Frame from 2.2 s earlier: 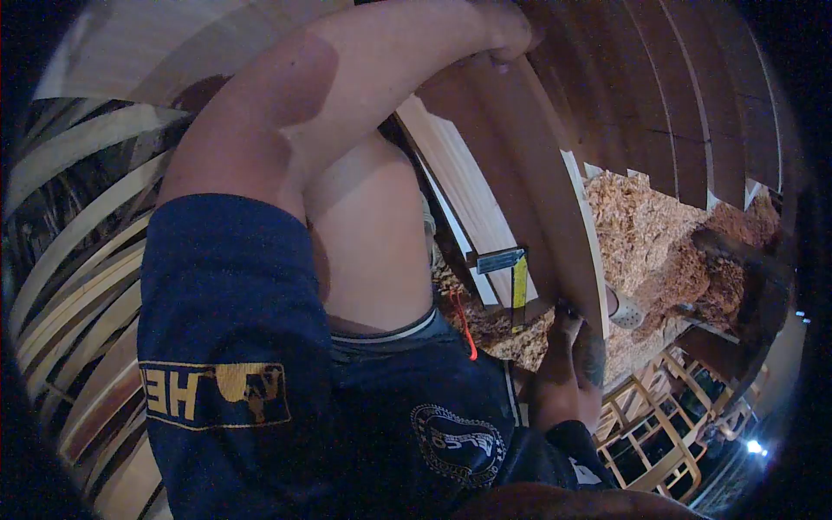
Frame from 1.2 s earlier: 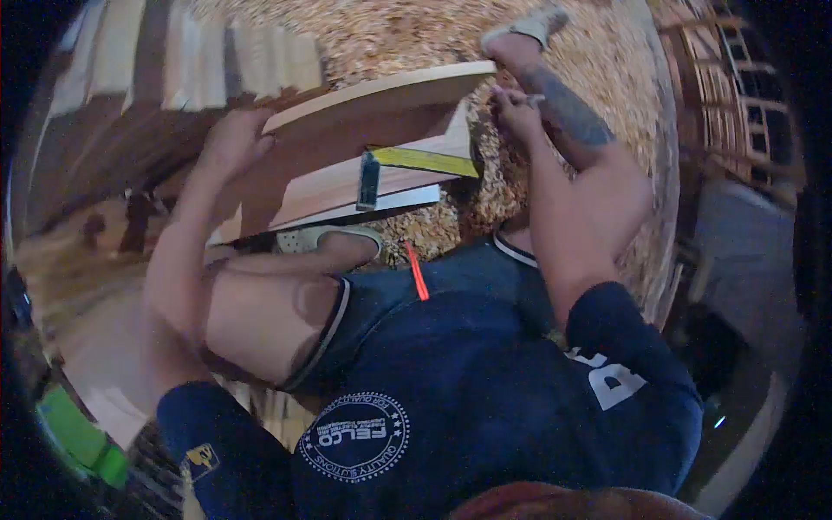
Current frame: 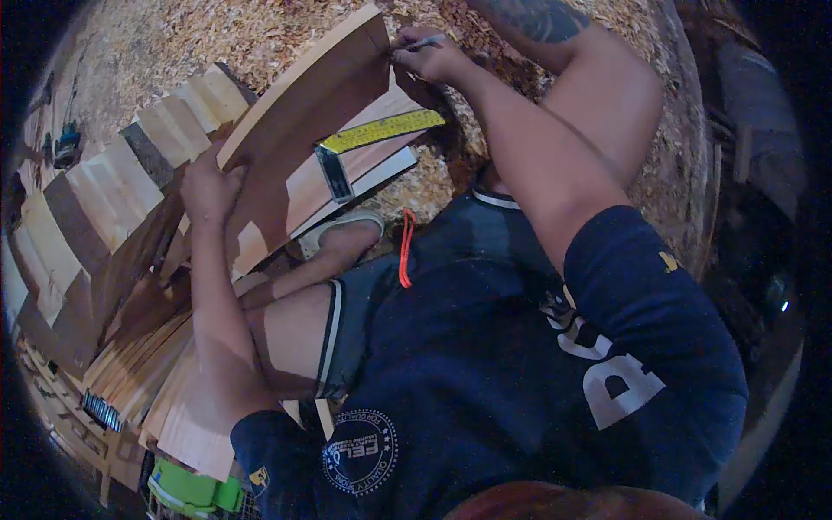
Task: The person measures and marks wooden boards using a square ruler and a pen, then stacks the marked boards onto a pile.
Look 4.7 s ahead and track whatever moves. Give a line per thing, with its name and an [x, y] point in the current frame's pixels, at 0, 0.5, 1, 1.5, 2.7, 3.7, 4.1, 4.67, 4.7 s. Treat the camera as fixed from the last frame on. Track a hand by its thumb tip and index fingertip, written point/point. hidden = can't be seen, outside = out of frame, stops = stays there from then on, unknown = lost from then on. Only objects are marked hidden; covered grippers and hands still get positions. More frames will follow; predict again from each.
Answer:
curved pale wooden board: [296, 120] [297, 118] [296, 117] [293, 123] [39, 196] hidden hidden hidden hidden
yellow try square with dark handle: [364, 134] [364, 134] [364, 134] [364, 134] [364, 134] [361, 134] [356, 82] [382, 74] [382, 73]
pen: [419, 44] [419, 44] [419, 44] [431, 28] hidden hidden [452, 0] [428, 31] [427, 32]

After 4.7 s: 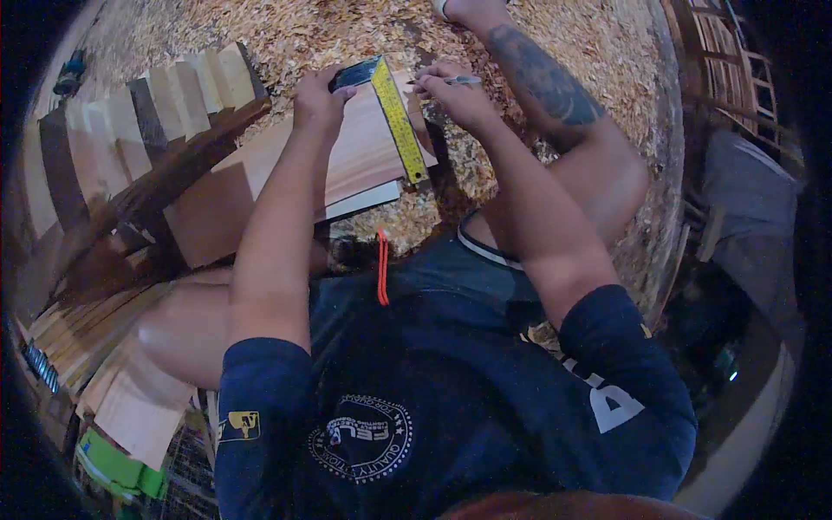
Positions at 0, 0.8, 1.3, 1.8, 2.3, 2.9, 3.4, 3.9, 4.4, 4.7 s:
yellow try square with dark handle: [391, 104] [393, 102] [396, 105] [393, 104] [399, 109] [464, 66] [473, 41] [464, 34] [459, 35] [445, 52]
pen: [450, 81] [444, 148] [435, 105] [442, 127] [465, 120] hidden hidden hidden hidden hidden
pinkish wooden board: [318, 162] [318, 162] [318, 162] [318, 162] [318, 162] [308, 161] [270, 176] [90, 296] [156, 403] [170, 394]
left hand: [350, 92]/[340, 71] [352, 90]/[338, 68] [352, 91]/[338, 70] [351, 92]/[338, 71] [363, 81]/[347, 64] [338, 135]/[330, 94] [277, 188]/[256, 151] [107, 372]/[95, 361] [145, 442]/[144, 450] [159, 431]/[165, 434]
right hand: [423, 80]/[418, 80] [425, 149]/[420, 141] [415, 125]/[426, 128] [417, 126]/[416, 119] [429, 122]/[444, 103] [446, 96]/[457, 82] [450, 76]/[465, 62] [443, 82]/[449, 67] [434, 99]/[438, 92] [419, 129]/[419, 120]

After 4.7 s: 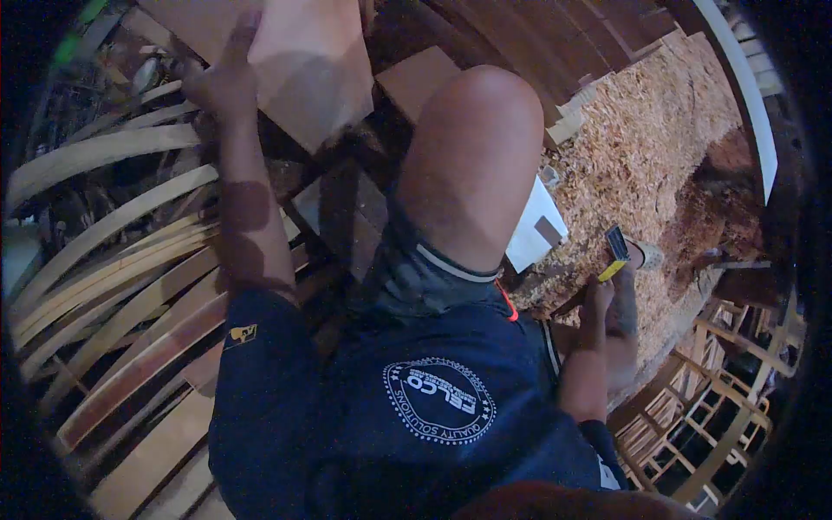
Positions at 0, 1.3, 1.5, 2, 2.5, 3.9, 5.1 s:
yellow try square with dark handle: [614, 265] [539, 230] [554, 232] stops
pinkish wooden board: [293, 52] outside stops
left hand: [257, 18]/[218, 30] [596, 110]/[594, 84] [554, 201]/[572, 180] [559, 212]/[570, 204] stops
right hand: [592, 274]/[594, 272] [529, 256]/[544, 250] [533, 247]/[547, 250] [568, 262]/[568, 263] [588, 261]/[581, 258] [576, 251]/[575, 243] [569, 246]/[563, 249]

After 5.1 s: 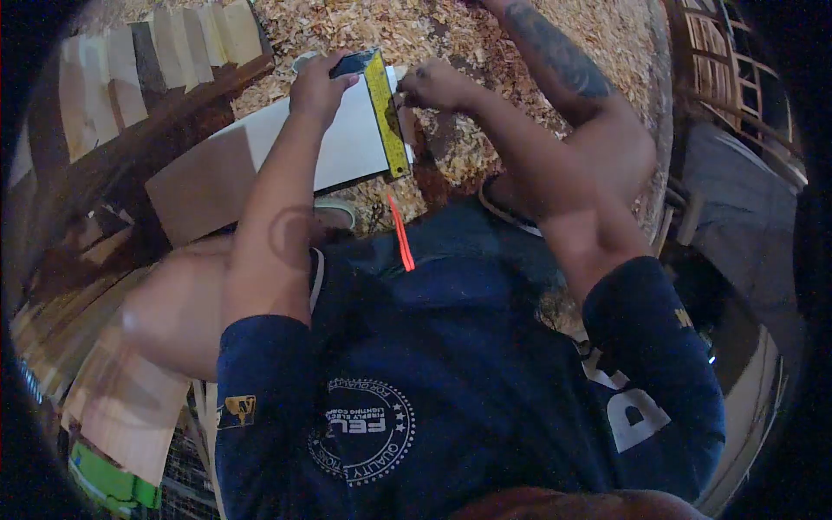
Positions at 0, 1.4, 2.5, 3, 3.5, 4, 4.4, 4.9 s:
yellow try square with dark handle: [381, 100] [450, 48] [407, 70] [416, 22] outside outside [457, 11] [425, 30]
white wooden board: [276, 156] [295, 143] [278, 167] [281, 150] [317, 67] [136, 186] [246, 134] [289, 122]
left hand: [354, 79]/[347, 57] [315, 145]/[304, 96] [338, 165]/[335, 110] [319, 143]/[316, 89] [355, 242]/[175, 88] [94, 400]/[76, 340] [154, 236]/[166, 215] [218, 191]/[231, 185]
right hand: [400, 90]/[405, 93] [441, 85]/[460, 79] [405, 102]/[412, 102] [412, 75]/[416, 68] [445, 36]/[442, 37] [428, 37]/[414, 43] [424, 34]/[431, 45] [413, 73]/[418, 59]

